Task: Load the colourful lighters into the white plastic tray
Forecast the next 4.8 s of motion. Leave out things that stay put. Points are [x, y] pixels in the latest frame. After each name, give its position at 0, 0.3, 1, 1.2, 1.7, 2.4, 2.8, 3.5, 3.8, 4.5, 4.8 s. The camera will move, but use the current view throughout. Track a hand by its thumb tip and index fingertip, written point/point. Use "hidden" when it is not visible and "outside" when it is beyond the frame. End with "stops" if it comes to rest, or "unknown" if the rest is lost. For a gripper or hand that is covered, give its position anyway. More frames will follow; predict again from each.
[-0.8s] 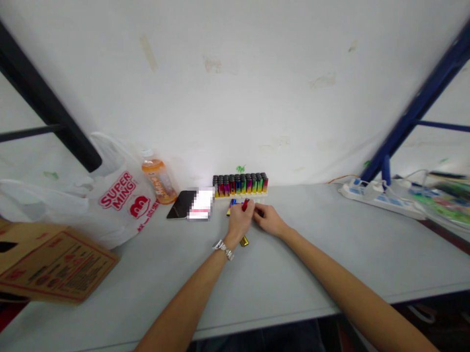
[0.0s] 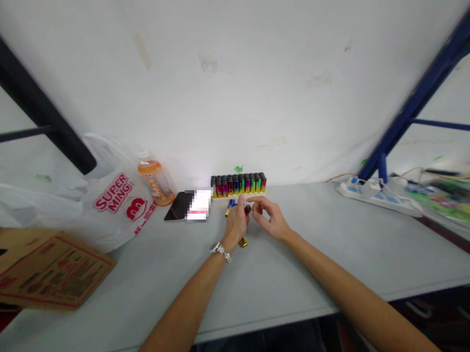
red lighter: [247, 210] [246, 210] [241, 186] [242, 186] [241, 187] hidden hidden hidden hidden hidden hidden
magenta and yellow lighter: hidden hidden [238, 210] [238, 210] [238, 210] [244, 210] [254, 202] [264, 203] [265, 205] [264, 206] [263, 208]
left hand: [240, 196]/[247, 219] [234, 193]/[247, 215] [237, 213]/[236, 205] [237, 214]/[236, 206] [238, 215]/[236, 206] [238, 215]/[239, 206] [240, 212]/[238, 203] [243, 205]/[244, 208] [248, 206]/[248, 208] stops
right hand: [252, 213]/[247, 204] [248, 213]/[244, 206] [241, 187]/[241, 187] [241, 187]/[241, 187] [242, 193]/[241, 181] [242, 208]/[250, 210] [252, 198]/[252, 200] [263, 192]/[259, 208] [265, 193]/[264, 210] [264, 194]/[261, 210] [267, 189]/[260, 211]

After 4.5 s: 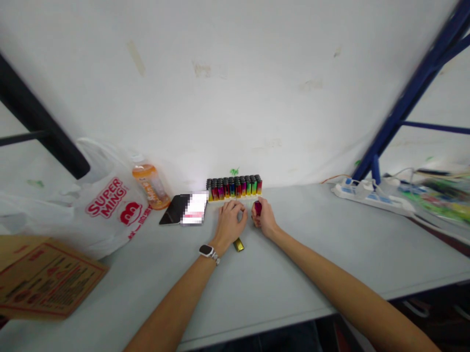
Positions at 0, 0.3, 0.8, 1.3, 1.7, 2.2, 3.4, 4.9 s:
magenta and yellow lighter: [258, 209] [257, 211] [258, 210] [256, 207] [254, 201] [242, 188] hidden hidden
blue and yellow lighter: [238, 243] [238, 243] [238, 243] [238, 243] [238, 243] [238, 243] [255, 221] [259, 207]
left hand: [245, 211]/[246, 213] [245, 212]/[245, 213] [245, 212]/[246, 214] [240, 209]/[240, 211] [237, 211]/[237, 212] [232, 211]/[233, 212] [245, 198]/[245, 202] [233, 211]/[233, 210]
right hand: [259, 196]/[256, 213] [261, 192]/[255, 214] [258, 201]/[256, 214] [257, 194]/[251, 208] [245, 199]/[246, 198] [242, 187]/[244, 186] [252, 215]/[254, 211] [253, 203]/[256, 215]

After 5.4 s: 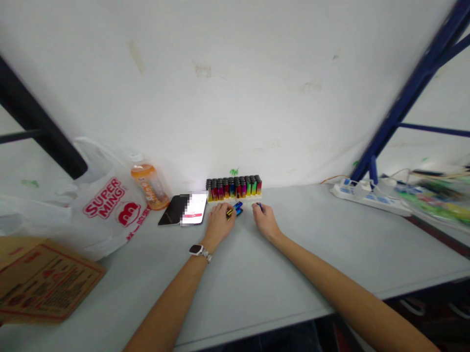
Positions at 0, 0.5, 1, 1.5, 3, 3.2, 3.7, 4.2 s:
blue and yellow lighter: [258, 207] [259, 207] [259, 207] [254, 204] [257, 185] [256, 185] [257, 188] hidden
right hand: [253, 203]/[256, 215] [253, 204]/[256, 217] [252, 205]/[255, 215] [250, 205]/[251, 204] [259, 184]/[258, 183] [256, 185]/[254, 184] [259, 187]/[253, 184] [248, 207]/[246, 204]

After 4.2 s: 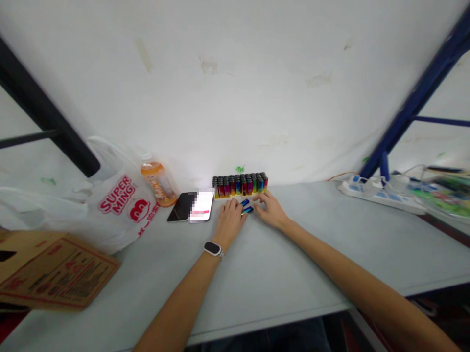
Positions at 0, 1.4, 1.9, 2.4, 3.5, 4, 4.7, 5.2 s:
blue and yellow lighter: [248, 210] [260, 206] [259, 207] [260, 207] [249, 200] [235, 185] [236, 186] hidden
left hand: [246, 214]/[243, 210] [245, 208]/[246, 214] [246, 209]/[246, 214] [246, 209]/[246, 214] [242, 208]/[242, 213] [238, 210]/[238, 213] [236, 211]/[236, 208] [242, 210]/[244, 210]
right hand: [255, 204]/[253, 201] [252, 204]/[252, 214] [251, 204]/[252, 214] [251, 204]/[252, 214] [245, 200]/[246, 197] [236, 185]/[236, 185] [240, 190]/[235, 184] [253, 201]/[253, 196]

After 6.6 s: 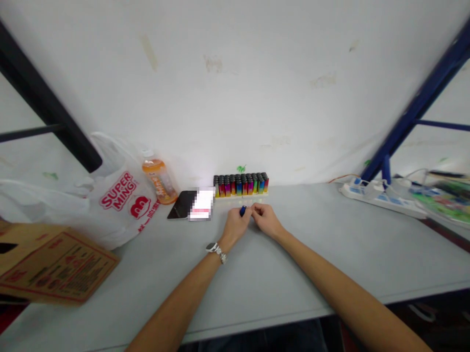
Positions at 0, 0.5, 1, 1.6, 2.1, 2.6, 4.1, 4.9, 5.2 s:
blue and yellow lighter: [242, 210] [240, 208] [240, 209] [239, 209] [243, 195] [247, 197] [262, 182] [259, 184] [258, 185]
left hand: [250, 208]/[247, 220] [248, 203]/[243, 221] [246, 207]/[244, 218] [248, 203]/[244, 218] [251, 190]/[248, 195] [246, 188]/[250, 202] [262, 182]/[263, 186] [258, 181]/[262, 183] [258, 180]/[262, 182]
right hand: [248, 211]/[252, 218] [246, 210]/[248, 220] [247, 213]/[251, 220] [248, 210]/[251, 220] [249, 211]/[253, 219] [248, 215]/[248, 210] [256, 207]/[255, 214] stops

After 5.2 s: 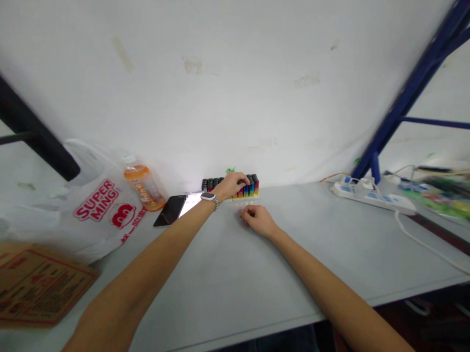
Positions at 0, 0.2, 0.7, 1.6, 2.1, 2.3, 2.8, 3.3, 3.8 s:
left hand: [245, 184]/[250, 186] [243, 186]/[250, 188] [257, 196]/[255, 178] [236, 195]/[230, 177] [233, 199]/[223, 181] [234, 200]/[224, 181] [232, 197]/[225, 180] [239, 212]/[237, 214] [238, 217]/[238, 219]
right hand: [242, 213]/[244, 221] [242, 214]/[243, 222] [242, 215]/[243, 222] [238, 194]/[241, 184] [233, 191]/[235, 179] [233, 191]/[235, 179] [234, 194]/[235, 176] [252, 202]/[258, 184] [247, 200]/[255, 187]

